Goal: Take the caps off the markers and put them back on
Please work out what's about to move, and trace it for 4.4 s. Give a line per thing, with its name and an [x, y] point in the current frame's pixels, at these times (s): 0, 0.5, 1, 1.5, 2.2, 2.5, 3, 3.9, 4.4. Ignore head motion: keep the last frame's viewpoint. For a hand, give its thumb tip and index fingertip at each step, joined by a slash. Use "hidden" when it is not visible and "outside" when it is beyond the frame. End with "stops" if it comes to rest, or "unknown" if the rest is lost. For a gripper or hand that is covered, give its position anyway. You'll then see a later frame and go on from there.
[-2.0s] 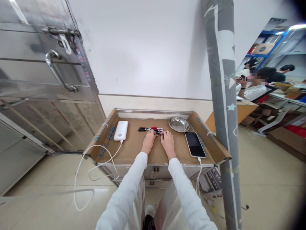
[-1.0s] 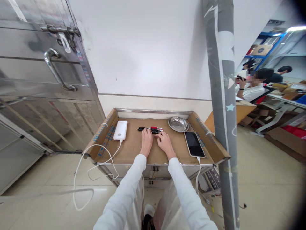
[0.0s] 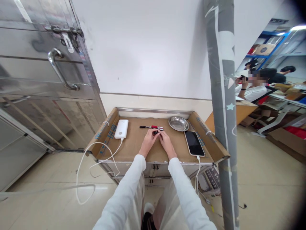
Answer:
black-capped marker: [145, 127] [145, 127] [145, 127] [145, 127] [145, 127] [145, 127] [145, 131] [153, 132] [158, 136]
left hand: [158, 134]/[157, 131] [150, 130]/[149, 128] [147, 129]/[147, 127] [156, 136]/[157, 135] [155, 135]/[155, 135] [148, 133]/[149, 129] [144, 132]/[144, 131] [148, 129]/[147, 127] [154, 137]/[154, 136]
right hand: [160, 135]/[156, 129] [159, 135]/[156, 131] [161, 134]/[159, 132] [163, 134]/[160, 131] [162, 135]/[160, 135] [163, 136]/[161, 136] [163, 135]/[160, 131] [159, 136]/[156, 133] [165, 133]/[162, 131]

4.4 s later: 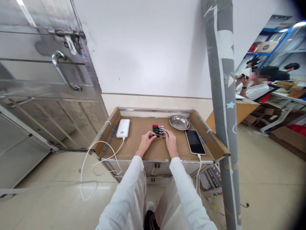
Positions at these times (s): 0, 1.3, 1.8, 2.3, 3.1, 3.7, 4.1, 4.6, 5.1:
black-capped marker: [159, 135] [159, 134] [159, 134] [159, 134] [159, 133] [159, 133] [160, 135] [154, 130] [144, 130]
left hand: [156, 136]/[155, 135] [148, 135]/[151, 133] [146, 134]/[147, 132] [149, 134]/[150, 132] [157, 135]/[158, 134] [157, 136]/[159, 133] [159, 137]/[159, 136] [155, 133]/[155, 131] [147, 132]/[150, 130]
right hand: [166, 132]/[163, 130] [168, 134]/[166, 132] [168, 136]/[167, 134] [167, 135]/[166, 133] [163, 134]/[161, 134] [162, 135]/[159, 134] [168, 133]/[165, 132] [161, 137]/[158, 128] [164, 136]/[162, 133]

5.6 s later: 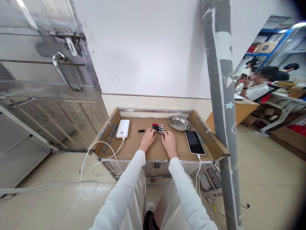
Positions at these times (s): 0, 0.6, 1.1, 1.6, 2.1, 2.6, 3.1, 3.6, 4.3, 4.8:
black-capped marker: [159, 132] [159, 132] [159, 133] [160, 131] [159, 133] [146, 131] [144, 132] stops
left hand: [155, 134]/[156, 133] [155, 134]/[156, 133] [156, 134]/[156, 134] [158, 134]/[160, 131] [158, 135]/[158, 134] [148, 133]/[148, 132] [146, 133]/[147, 130] [153, 132]/[155, 130] [158, 133]/[160, 133] [159, 134]/[161, 134]
right hand: [164, 135]/[163, 135] [163, 135]/[163, 135] [162, 135]/[162, 135] [162, 135]/[161, 135] [166, 134]/[164, 133] [161, 137]/[159, 129] [160, 135]/[157, 131] [163, 134]/[161, 131] [163, 133]/[162, 133] [164, 133]/[162, 133]

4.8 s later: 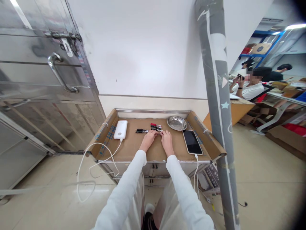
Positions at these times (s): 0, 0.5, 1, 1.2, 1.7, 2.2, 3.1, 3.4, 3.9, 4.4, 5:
black-capped marker: [158, 132] [158, 132] [158, 132] [159, 131] [158, 133] [153, 132] [143, 132] stops
left hand: [157, 135]/[159, 134] [156, 134]/[158, 134] [156, 134]/[159, 134] [155, 134]/[159, 130] [156, 135]/[156, 134] [154, 134]/[154, 133] [146, 136]/[148, 132] [148, 135]/[150, 133] [154, 132]/[154, 132] stops
right hand: [162, 134]/[160, 134] [163, 134]/[161, 134] [160, 135]/[158, 134] [160, 134]/[159, 134] [163, 132]/[161, 133] [158, 135]/[155, 130] [157, 132]/[154, 129] [161, 132]/[159, 129] [160, 133]/[160, 133] stops

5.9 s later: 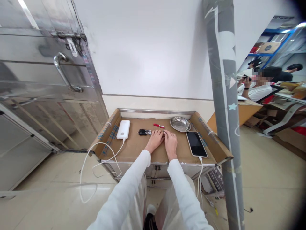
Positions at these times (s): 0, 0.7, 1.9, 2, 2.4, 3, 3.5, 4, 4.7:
red-capped marker: [159, 125] [159, 125] [159, 125] [159, 125] [159, 125] [159, 125] [159, 125] [160, 127] [159, 135]
red-capped marker: [160, 127] [160, 127] [163, 128] [163, 128] [160, 133] [160, 133] [161, 132] hidden hidden
black-capped marker: [163, 132] [157, 132] [144, 137] stops
left hand: [164, 137]/[164, 134] [156, 135]/[156, 133] [155, 135]/[156, 134] [155, 134]/[155, 133] [156, 134]/[157, 134] [156, 134]/[158, 134] [157, 133]/[161, 130] [164, 132]/[164, 128] [159, 136]/[159, 134]
right hand: [166, 133]/[164, 132] [160, 138]/[158, 129] [165, 133]/[163, 127] [165, 132]/[163, 127] [162, 134]/[161, 134] [163, 133]/[161, 133] [164, 133]/[161, 132] [165, 134]/[163, 131] [164, 138]/[160, 134]

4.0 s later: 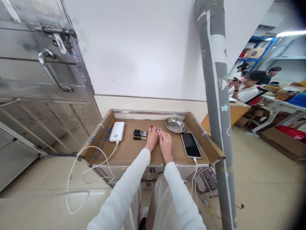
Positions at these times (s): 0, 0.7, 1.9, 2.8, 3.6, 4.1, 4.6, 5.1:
red-capped marker: [154, 128] [154, 136] hidden [145, 141] [150, 130] [154, 135] stops
red-capped marker: hidden hidden [138, 140] hidden hidden hidden [156, 139] [153, 136]
left hand: [158, 133]/[159, 129] [153, 138]/[153, 136] [152, 143]/[154, 144] [142, 143]/[142, 142] [148, 126]/[147, 125] [149, 137]/[152, 134] [154, 140]/[156, 139] [150, 135]/[150, 135]
right hand: [160, 135]/[157, 132] [158, 139]/[154, 135] [158, 141]/[154, 137] [154, 137]/[151, 136] [157, 133]/[156, 132] [155, 139]/[153, 133] [158, 140]/[156, 139] [158, 136]/[155, 136]

